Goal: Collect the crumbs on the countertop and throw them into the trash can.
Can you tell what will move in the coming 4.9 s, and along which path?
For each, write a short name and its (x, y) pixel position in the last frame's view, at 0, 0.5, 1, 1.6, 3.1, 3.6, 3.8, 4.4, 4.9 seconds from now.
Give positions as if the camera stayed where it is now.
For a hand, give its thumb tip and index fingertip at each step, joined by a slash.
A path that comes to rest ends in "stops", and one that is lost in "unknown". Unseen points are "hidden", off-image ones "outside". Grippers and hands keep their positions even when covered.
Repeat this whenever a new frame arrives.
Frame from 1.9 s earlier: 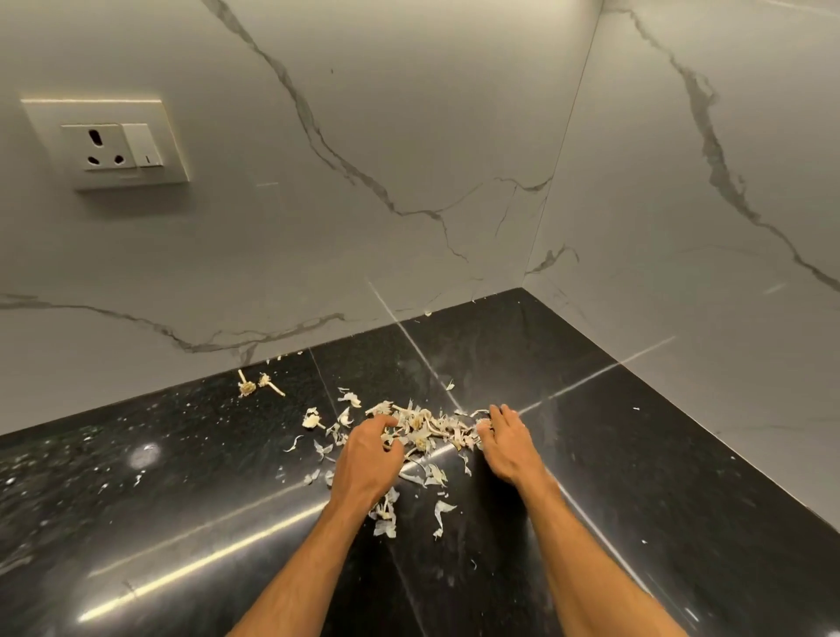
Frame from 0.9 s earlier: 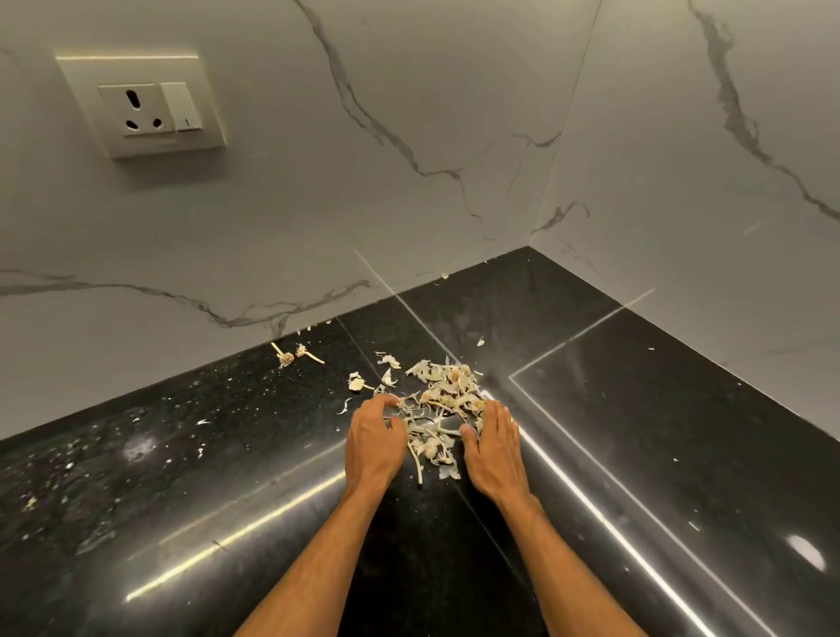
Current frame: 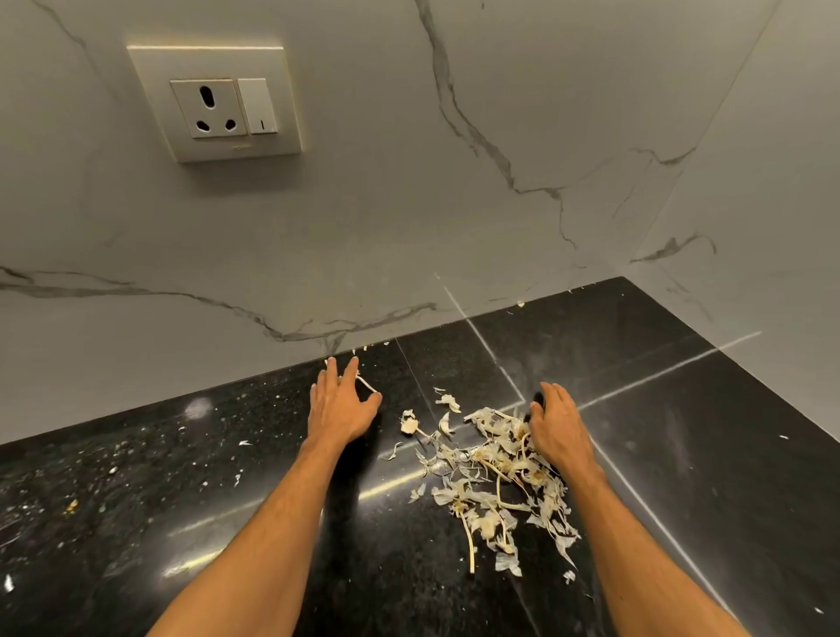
pile of dry garlic peels: (493, 475) (498, 471) (493, 474) (465, 464) (425, 475) (396, 478) (395, 480) (401, 490) (429, 489)
left hand: (376, 392)/(351, 356) (446, 435)/(437, 408) (419, 442)/(427, 418) (437, 478)/(448, 449) (404, 460)/(435, 439) (372, 456)/(409, 441) (370, 461)/(408, 445) (372, 473)/(409, 454) (406, 475)/(441, 455)
right hand: (533, 402)/(538, 387) (541, 418)/(538, 404) (507, 449)/(536, 426) (484, 488)/(475, 478) (497, 525)/(518, 490) (466, 542)/(488, 462) (443, 544)/(460, 447) (496, 513)/(487, 509) (452, 508)/(450, 490)

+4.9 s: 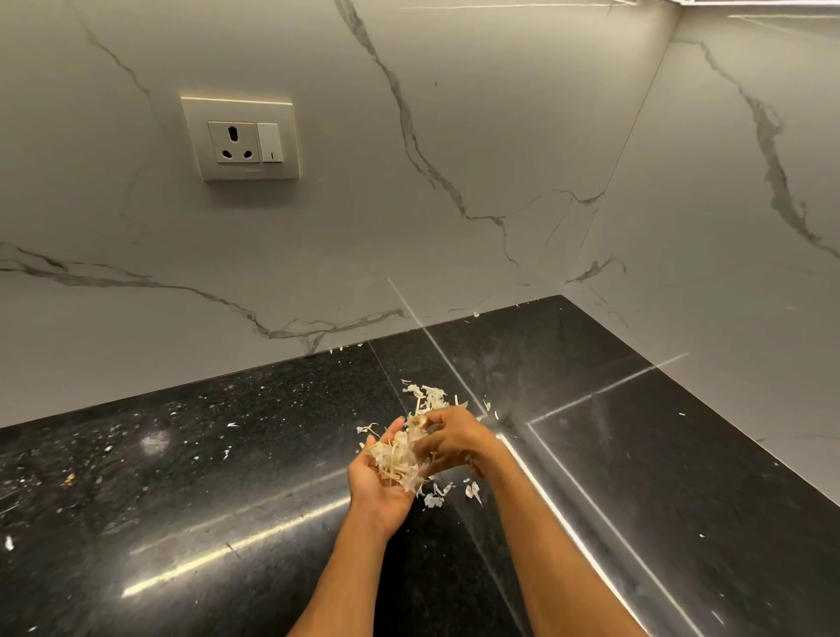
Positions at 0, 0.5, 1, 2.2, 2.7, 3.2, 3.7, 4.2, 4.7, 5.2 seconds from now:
pile of dry garlic peels: (396, 458) (388, 462) (386, 460) (349, 460) (378, 483) (390, 512) (389, 514) (364, 512) (347, 511) (354, 512)
left hand: (377, 441)/(407, 424) (375, 441)/(404, 429) (367, 434)/(395, 421) (327, 438)/(356, 422) (356, 459)/(384, 444) (363, 488)/(394, 470) (366, 488)/(400, 470) (344, 490)/(374, 469) (328, 488)/(356, 467) (330, 490)/(360, 470)
right hand: (415, 459)/(414, 446) (403, 470)/(382, 436) (481, 465)/(479, 439) (424, 501)/(424, 474) (445, 482)/(439, 483) (412, 487)/(412, 479) (393, 444)/(398, 469) (466, 518)/(460, 518) (421, 531)/(412, 495) (435, 503)/(427, 504)

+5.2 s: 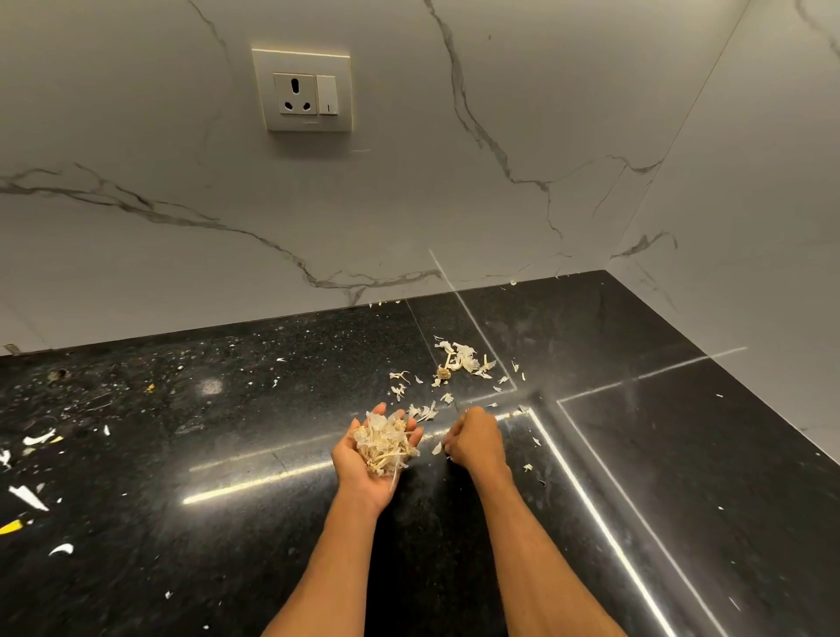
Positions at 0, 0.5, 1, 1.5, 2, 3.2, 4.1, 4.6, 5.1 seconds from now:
pile of dry garlic peels: (383, 441) (407, 445) (406, 420) (385, 395) (381, 413) (397, 443) (386, 454) (367, 463) (361, 460)
left hand: (363, 420)/(391, 406) (388, 426)/(415, 411) (390, 402)/(416, 389) (371, 375)/(394, 363) (368, 394)/(392, 382) (386, 416)/(412, 405) (372, 433)/(394, 414) (350, 443)/(372, 424) (344, 441)/(366, 422)
right hand: (457, 445)/(450, 445) (421, 424)/(425, 421) (471, 374)/(464, 371) (437, 351)/(444, 337) (455, 404)/(447, 393) (386, 436)/(394, 410) (456, 515)/(462, 465) (419, 485)/(429, 434) (435, 435)/(429, 436)

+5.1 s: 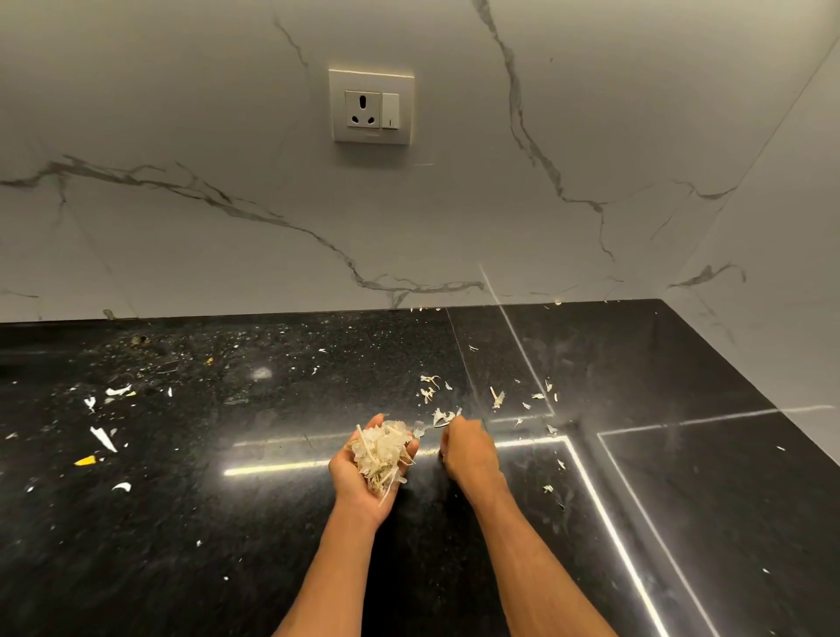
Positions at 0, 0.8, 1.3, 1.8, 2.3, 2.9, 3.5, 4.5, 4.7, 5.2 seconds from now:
pile of dry garlic peels: (382, 452) (398, 456) (400, 442) (382, 414) (380, 411) (405, 410) (385, 418) (396, 445) (394, 446) (376, 445)
left hand: (368, 432)/(391, 417) (390, 427)/(418, 414) (393, 422)/(420, 410) (379, 394)/(401, 382) (372, 393)/(394, 380) (399, 393)/(422, 379) (378, 399)/(400, 386) (390, 426)/(412, 411) (386, 426)/(409, 411) (366, 428)/(389, 410)
right hand: (457, 441)/(451, 441) (407, 429)/(401, 422) (404, 405)/(409, 399) (442, 379)/(441, 367) (428, 417)/(426, 417) (504, 399)/(497, 398) (447, 402)/(444, 389) (504, 440)/(524, 422) (481, 412)/(482, 395) (415, 461)/(427, 444)

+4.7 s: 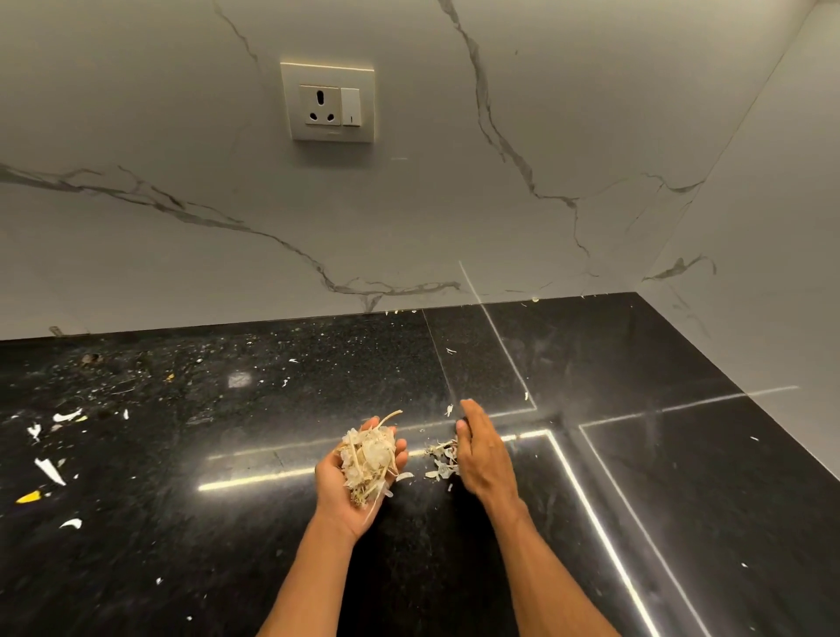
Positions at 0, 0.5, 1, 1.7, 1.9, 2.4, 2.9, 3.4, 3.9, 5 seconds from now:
pile of dry garlic peels: (369, 461) (351, 461) (368, 474) (388, 488) (389, 490) (403, 506) (400, 497) (391, 477) (379, 488) (383, 519)
left hand: (360, 441)/(384, 423) (340, 444)/(363, 423) (358, 456)/(383, 436) (376, 470)/(400, 449) (374, 474)/(399, 452) (394, 477)/(423, 463) (397, 462)/(424, 454) (384, 452)/(412, 439) (370, 466)/(398, 449) (373, 495)/(404, 476)
right hand: (459, 420)/(461, 401) (392, 475)/(405, 456) (435, 455)/(436, 447) (468, 485)/(454, 485) (466, 494)/(453, 499) (414, 473)/(399, 473) (394, 483)/(400, 460) (477, 434)/(470, 446) (444, 495)/(438, 485) (481, 602)/(466, 572)

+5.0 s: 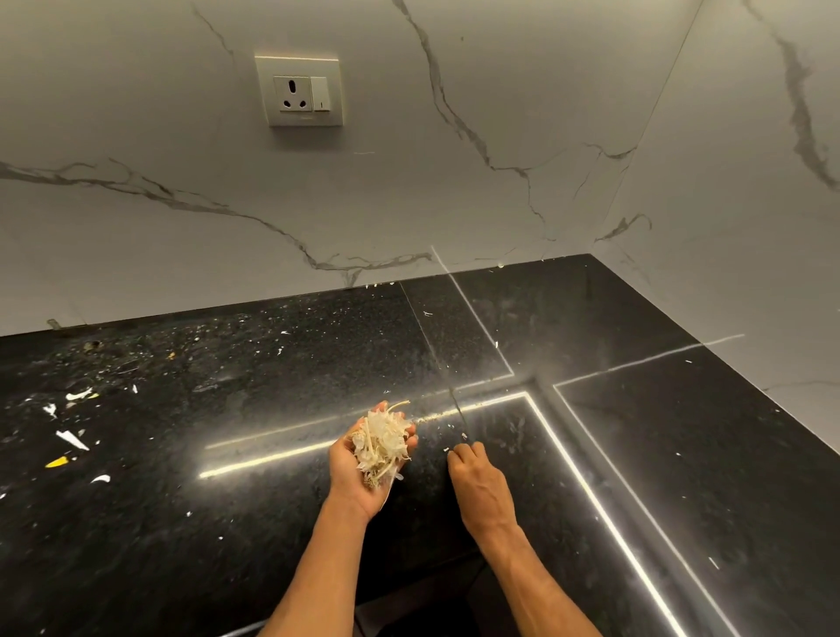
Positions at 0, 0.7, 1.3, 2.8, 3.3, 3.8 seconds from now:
pile of dry garlic peels: (379, 444) (407, 451) (472, 525) outside outside outside
left hand: (369, 424)/(393, 409) (392, 432)/(416, 413) (450, 489)/(471, 466) outside outside outside
right hand: (468, 507)/(453, 483) (454, 437)/(459, 425) (506, 524)/(509, 498) unknown

